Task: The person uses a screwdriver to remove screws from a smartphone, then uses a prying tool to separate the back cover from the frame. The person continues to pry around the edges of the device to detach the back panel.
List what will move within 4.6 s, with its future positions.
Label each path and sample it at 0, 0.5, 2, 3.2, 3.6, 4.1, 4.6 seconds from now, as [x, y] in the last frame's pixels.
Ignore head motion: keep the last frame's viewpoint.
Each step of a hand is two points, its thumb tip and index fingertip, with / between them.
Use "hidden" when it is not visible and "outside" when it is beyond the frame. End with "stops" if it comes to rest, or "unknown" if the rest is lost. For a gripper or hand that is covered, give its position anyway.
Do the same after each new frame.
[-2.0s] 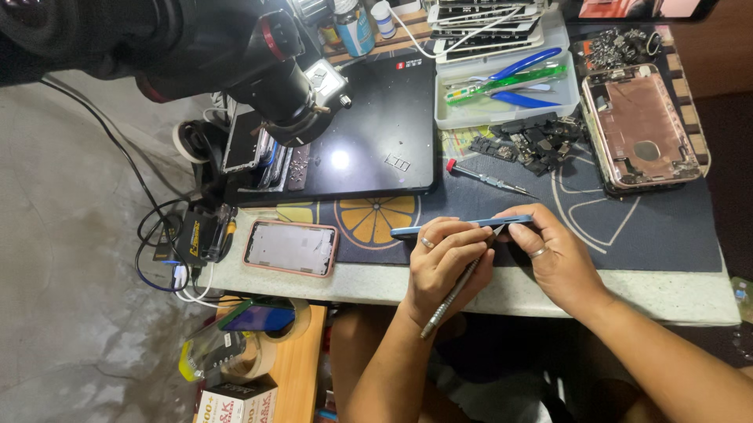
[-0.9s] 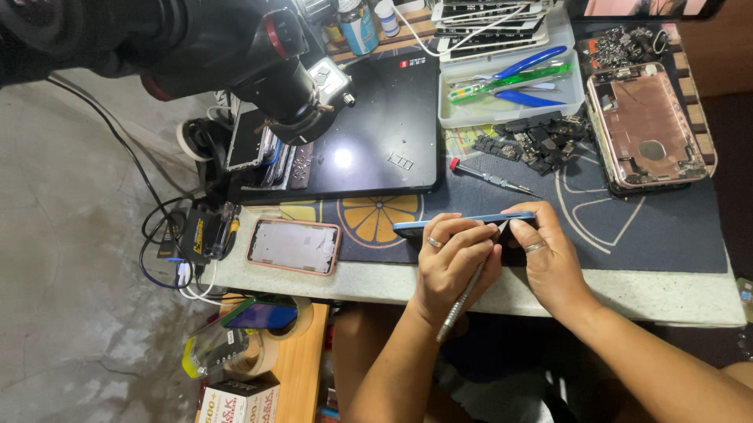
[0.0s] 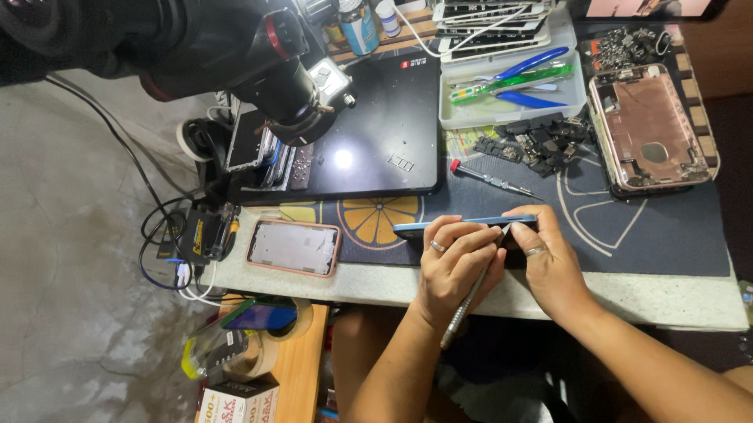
blue smartphone: [466, 224] [467, 225] [465, 224] [466, 225] [469, 226] [499, 229] [501, 239]
silver craft knife with textured handle: [473, 290] [474, 291] [477, 294] [480, 296] [478, 297] [419, 165] hidden
left hand: [504, 247]/[494, 247] [505, 250]/[496, 250] [503, 249]/[496, 252] [502, 245]/[495, 250] [503, 250]/[493, 253] [437, 149]/[435, 137] [494, 85]/[494, 89]
right hand: [520, 225]/[512, 219] [521, 225]/[513, 219] [521, 224]/[511, 220] [514, 225]/[513, 220] [514, 224]/[513, 222] [549, 228]/[540, 223] [554, 233]/[544, 225]

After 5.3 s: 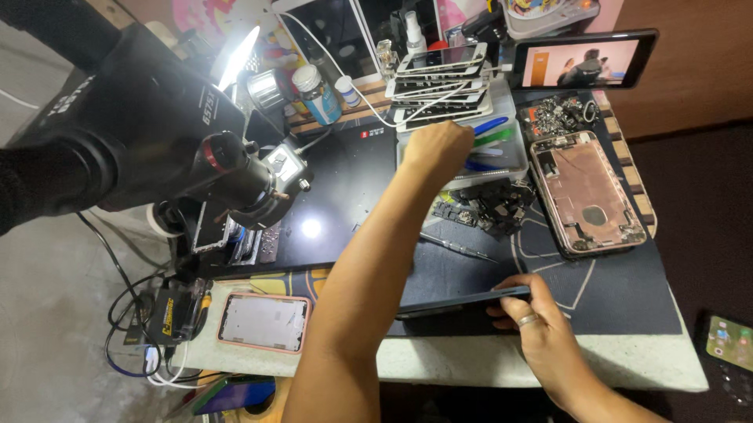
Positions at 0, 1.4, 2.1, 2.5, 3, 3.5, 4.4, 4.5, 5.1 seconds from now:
blue smartphone: [462, 304] [453, 294] [449, 291] stops
flat metal pry tool: hidden [375, 308] [460, 372] [460, 370] [479, 372] [453, 366] [470, 372] [463, 369] [479, 377]
left hand: [458, 142]/[459, 145] [402, 292]/[398, 290] [473, 351]/[473, 344] [478, 345]/[470, 340] [488, 346]/[482, 339] [477, 339]/[466, 340] [488, 343]/[479, 341] [484, 339]/[473, 337] [489, 338]/[482, 343]

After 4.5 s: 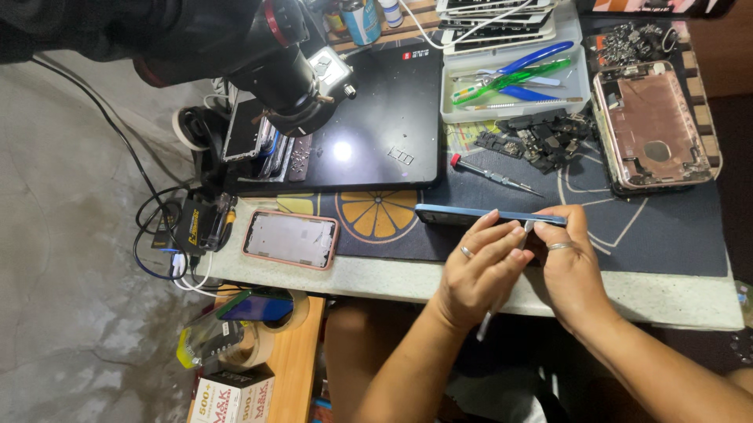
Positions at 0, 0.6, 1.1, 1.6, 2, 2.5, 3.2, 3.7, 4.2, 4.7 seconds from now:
flat metal pry tool: [505, 282] [522, 289] [525, 290] [504, 267] [499, 281] [491, 283] [488, 256] [474, 280] [464, 261] [469, 274]
left hand: [530, 256]/[521, 250] [537, 253]/[529, 257] [538, 255]/[520, 264] [529, 244]/[519, 238] [519, 247]/[511, 250] [509, 243]/[490, 263] [504, 243]/[506, 233] [495, 238]/[481, 250] [493, 232]/[484, 236] [487, 244]/[485, 246]
right hand: [542, 226]/[540, 220] [540, 224]/[542, 217] [540, 226]/[542, 219] [539, 224]/[540, 216] [540, 223]/[541, 217] [535, 225]/[536, 218] [525, 222]/[538, 216] [520, 221]/[538, 215] [515, 219]/[538, 211] [504, 219]/[501, 209]

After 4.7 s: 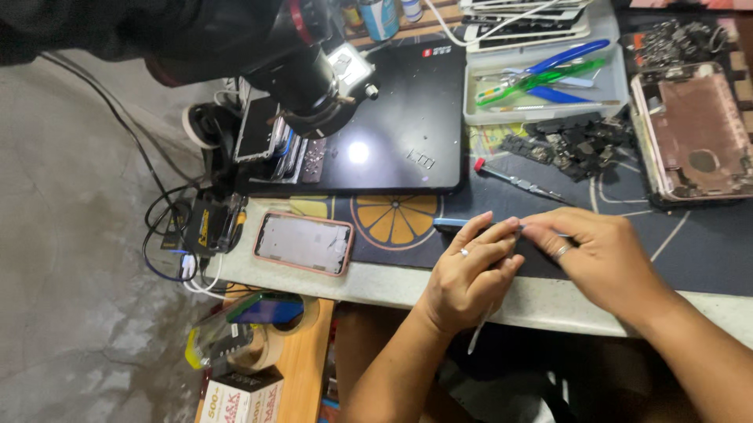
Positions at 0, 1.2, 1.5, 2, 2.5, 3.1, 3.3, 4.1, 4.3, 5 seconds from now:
blue smartphone: [518, 227] [509, 231] [506, 239] [509, 234] [505, 232] [557, 256] [563, 258] [559, 262] [561, 264] [572, 263]
flat metal pry tool: [494, 291] [451, 287] [442, 276] [447, 295] [437, 271] [493, 321] [493, 326] [488, 331] [484, 331] [469, 325]
left hand: [514, 260]/[513, 263] [477, 251]/[469, 258] [480, 252]/[465, 259] [470, 257]/[461, 263] [467, 251]/[458, 255] [522, 285]/[512, 291] [524, 286]/[513, 295] [505, 288]/[497, 298] [504, 284]/[495, 297] [497, 284]/[489, 291]
right hand: [531, 232]/[526, 221] [523, 231]/[528, 222] [515, 251]/[518, 222] [495, 232]/[498, 230] [495, 232]/[502, 231] [544, 263]/[529, 241] [532, 264]/[531, 248] [530, 262]/[532, 251] [527, 263]/[529, 252] [518, 263]/[519, 254]

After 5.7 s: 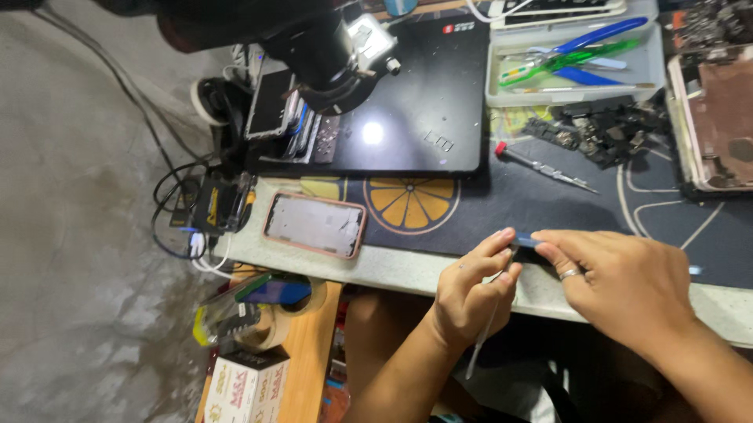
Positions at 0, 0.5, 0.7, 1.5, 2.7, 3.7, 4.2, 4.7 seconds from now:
flat metal pry tool: [491, 313] [477, 295] [470, 288] [477, 285] [483, 296] [496, 300] [487, 302] [481, 299]
left hand: [519, 263]/[506, 273] [515, 257]/[500, 264] [515, 257]/[500, 262] [515, 250]/[502, 255] [516, 249]/[502, 267] [534, 260]/[526, 266] [516, 256]/[506, 267] [510, 254]/[500, 268]
right hand: [541, 250]/[543, 238] [543, 247]/[544, 235] [536, 247]/[544, 236] [530, 238]/[539, 228] [539, 233]/[540, 230] [541, 249]/[532, 229] [535, 245]/[535, 233] [537, 240]/[538, 231]

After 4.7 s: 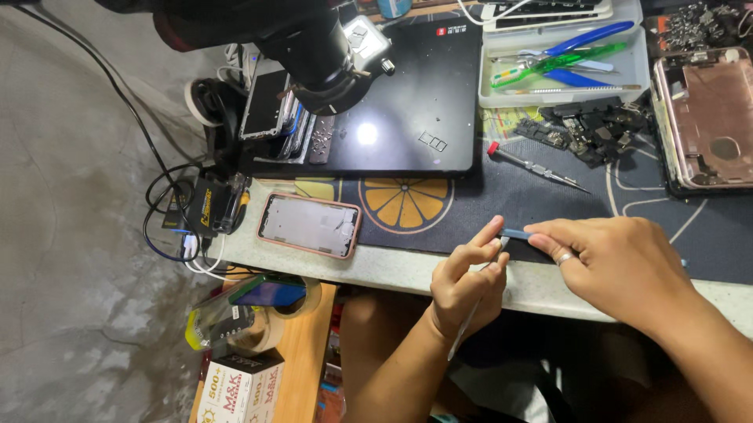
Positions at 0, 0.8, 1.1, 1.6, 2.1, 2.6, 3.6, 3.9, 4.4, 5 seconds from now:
flat metal pry tool: [476, 300] [416, 257] [451, 286] [466, 292] [471, 296] [468, 295] [487, 293] [484, 282] [489, 298] [499, 295]
left hand: [505, 255]/[495, 269] [457, 231]/[438, 234] [487, 256]/[473, 256] [499, 260]/[490, 260] [498, 261]/[497, 264] [495, 262]/[496, 261] [508, 252]/[501, 252] [498, 268]/[499, 258] [508, 251]/[502, 257] [508, 237]/[507, 249]
right hand: [531, 240]/[533, 232] [531, 246]/[534, 241] [538, 233]/[542, 229] [535, 233]/[540, 229] [535, 238]/[541, 235] [544, 238]/[543, 234] [536, 241]/[542, 230] [529, 244]/[537, 231] [531, 237]/[548, 237] [523, 234]/[543, 232]

